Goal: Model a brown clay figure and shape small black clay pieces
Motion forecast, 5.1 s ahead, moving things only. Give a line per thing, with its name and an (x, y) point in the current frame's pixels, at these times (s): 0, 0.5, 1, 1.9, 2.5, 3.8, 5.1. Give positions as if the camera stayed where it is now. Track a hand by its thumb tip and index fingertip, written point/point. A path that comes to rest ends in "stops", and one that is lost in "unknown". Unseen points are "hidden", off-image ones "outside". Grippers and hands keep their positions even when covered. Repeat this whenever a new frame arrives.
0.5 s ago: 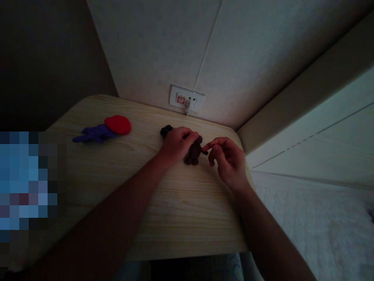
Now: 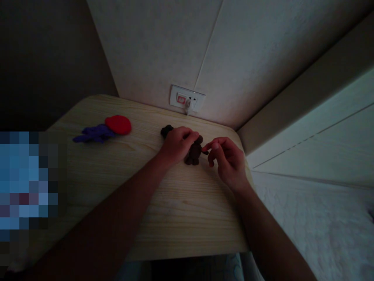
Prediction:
right hand: (213, 144)/(210, 148) (211, 145)/(210, 147) (205, 147)/(207, 146) (213, 143)/(212, 143) (207, 148)/(210, 144) (206, 150)/(211, 145) (210, 148)/(212, 149)

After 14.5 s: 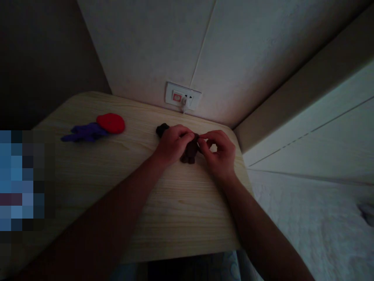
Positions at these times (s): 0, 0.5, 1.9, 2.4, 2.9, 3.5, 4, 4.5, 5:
left hand: (194, 134)/(194, 141) (193, 134)/(194, 140) (195, 135)/(194, 141) (194, 134)/(195, 139) (194, 134)/(196, 139) (187, 128)/(194, 126) (188, 125)/(190, 120) (190, 124)/(188, 125) (191, 122)/(184, 126)
right hand: (201, 140)/(200, 140) (202, 139)/(202, 139) (202, 139)/(198, 139) (203, 140)/(200, 138) (196, 144)/(200, 127) (194, 143)/(199, 130) stops

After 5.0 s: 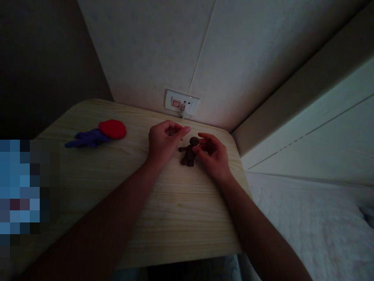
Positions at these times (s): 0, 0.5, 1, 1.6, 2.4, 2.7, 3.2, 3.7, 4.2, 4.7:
brown clay figure: (190, 153) (190, 153) (190, 152) (190, 153) (190, 152) (190, 152) (183, 172) (183, 177) stops
left hand: (190, 127)/(183, 131) (181, 124)/(187, 128) (191, 129)/(186, 131) (185, 118)/(186, 135) (185, 125)/(188, 124) (188, 124)/(185, 128) (187, 125)/(185, 124) (187, 125)/(187, 130) (202, 138)/(197, 137) (204, 140)/(201, 143)
right hand: (192, 148)/(198, 135) (192, 148)/(198, 135) (193, 148)/(198, 135) (192, 148)/(198, 135) (193, 147)/(198, 134) (193, 147)/(198, 134) (186, 164)/(186, 155) (184, 169)/(184, 162) (202, 143)/(201, 136) (200, 145)/(200, 143)

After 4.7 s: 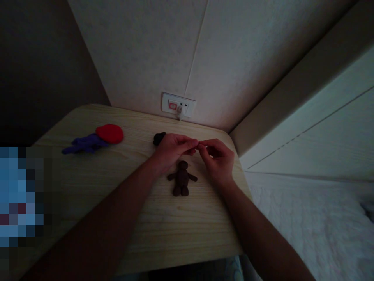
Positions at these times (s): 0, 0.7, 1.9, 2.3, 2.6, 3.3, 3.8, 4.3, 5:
left hand: (201, 142)/(199, 145) (200, 141)/(198, 147) (198, 144)/(198, 147) (199, 144)/(198, 147) (199, 145)/(198, 144) (200, 143)/(198, 148) (198, 141)/(199, 146) (192, 136)/(188, 138) (189, 132)/(187, 130)
right hand: (197, 147)/(197, 145) (197, 146)/(196, 146) (198, 146)/(196, 146) (198, 146)/(198, 146) (199, 146)/(198, 145) (199, 146)/(198, 147) (200, 145)/(198, 145) (189, 164)/(187, 154) (184, 181)/(182, 157)

